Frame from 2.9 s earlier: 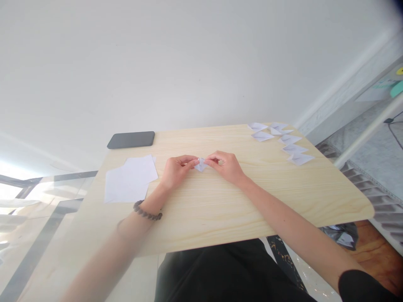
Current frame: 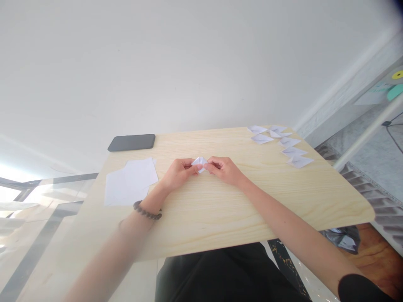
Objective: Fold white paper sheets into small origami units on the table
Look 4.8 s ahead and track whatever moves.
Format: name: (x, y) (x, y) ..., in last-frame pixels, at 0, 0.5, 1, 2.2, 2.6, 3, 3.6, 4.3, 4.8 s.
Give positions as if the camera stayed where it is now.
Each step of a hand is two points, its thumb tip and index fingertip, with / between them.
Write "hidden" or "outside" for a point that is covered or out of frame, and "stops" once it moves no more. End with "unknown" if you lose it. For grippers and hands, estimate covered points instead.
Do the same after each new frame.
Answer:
small white origami paper boat: (200, 164) (201, 165) (203, 164) (200, 167) (200, 163) (200, 163) (201, 165) (199, 167) (199, 173)
left hand: (202, 166)/(203, 170) (203, 170)/(203, 166) (199, 161)/(201, 163) (197, 162)/(192, 175) (193, 157)/(196, 164) (191, 155)/(191, 166) (196, 160)/(195, 169) (201, 168)/(200, 170) (201, 164)/(201, 167)

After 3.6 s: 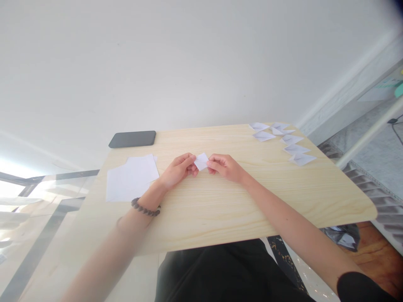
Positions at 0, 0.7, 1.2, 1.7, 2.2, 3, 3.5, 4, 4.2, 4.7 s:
left hand: (196, 157)/(195, 166) (201, 165)/(201, 167) (202, 161)/(202, 164) (200, 159)/(201, 159) (200, 160)/(199, 162) (200, 160)/(200, 162) (202, 162)/(203, 162) (191, 151)/(190, 154) (198, 164)/(199, 154) (199, 164)/(198, 162)
right hand: (209, 164)/(211, 170) (207, 168)/(209, 173) (206, 170)/(210, 175) (207, 166)/(210, 172) (208, 162)/(207, 159) (209, 162)/(207, 162) (208, 163)/(206, 164) (216, 152)/(214, 152) (214, 154)/(213, 155) (212, 161)/(207, 156)

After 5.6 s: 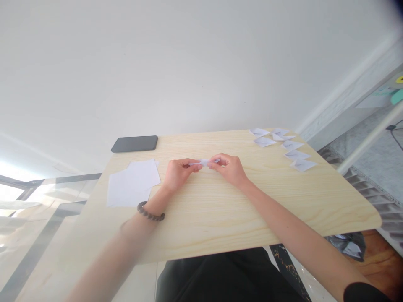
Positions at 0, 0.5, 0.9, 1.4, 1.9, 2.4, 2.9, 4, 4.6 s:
left hand: (202, 166)/(200, 164) (200, 163)/(200, 159) (203, 173)/(205, 169) (202, 170)/(202, 168) (202, 171)/(203, 172) (200, 170)/(200, 170) (201, 172)/(204, 169) stops
right hand: (210, 164)/(210, 164) (211, 162)/(211, 160) (212, 163)/(212, 162) (210, 169)/(206, 167) (210, 171)/(207, 171) (211, 170)/(208, 170) (212, 170)/(208, 171) (210, 169)/(212, 170) (210, 171)/(208, 172)

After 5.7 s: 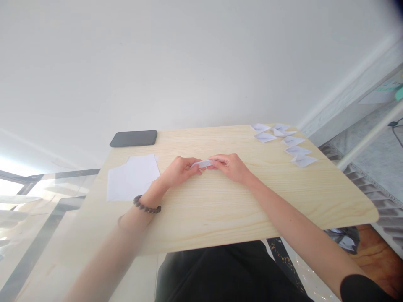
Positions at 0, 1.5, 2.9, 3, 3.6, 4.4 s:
right hand: (213, 163)/(207, 164) (211, 164)/(208, 164) (208, 174)/(204, 165) (209, 169)/(206, 166) (209, 167)/(207, 167) (214, 164)/(210, 163)

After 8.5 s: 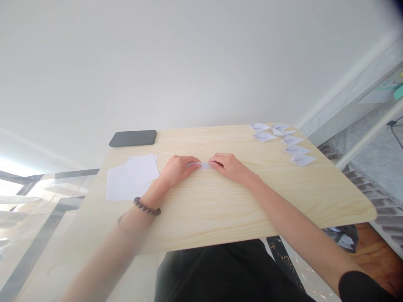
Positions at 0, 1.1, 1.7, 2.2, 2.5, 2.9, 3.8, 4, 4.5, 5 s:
left hand: (199, 165)/(199, 165) (190, 163)/(198, 159) (197, 165)/(198, 166) (198, 165)/(199, 163) (200, 166)/(201, 162) (202, 168)/(201, 166) (202, 167)/(202, 162) (200, 167)/(200, 162) (196, 166)/(198, 168) (203, 169)/(203, 162)
right hand: (212, 163)/(210, 168) (213, 163)/(208, 160) (211, 163)/(208, 165) (213, 165)/(208, 161) (207, 165)/(205, 162) (208, 166)/(205, 164) (209, 168)/(206, 163) (213, 162)/(209, 163) (212, 163)/(208, 164) (207, 168)/(203, 163)

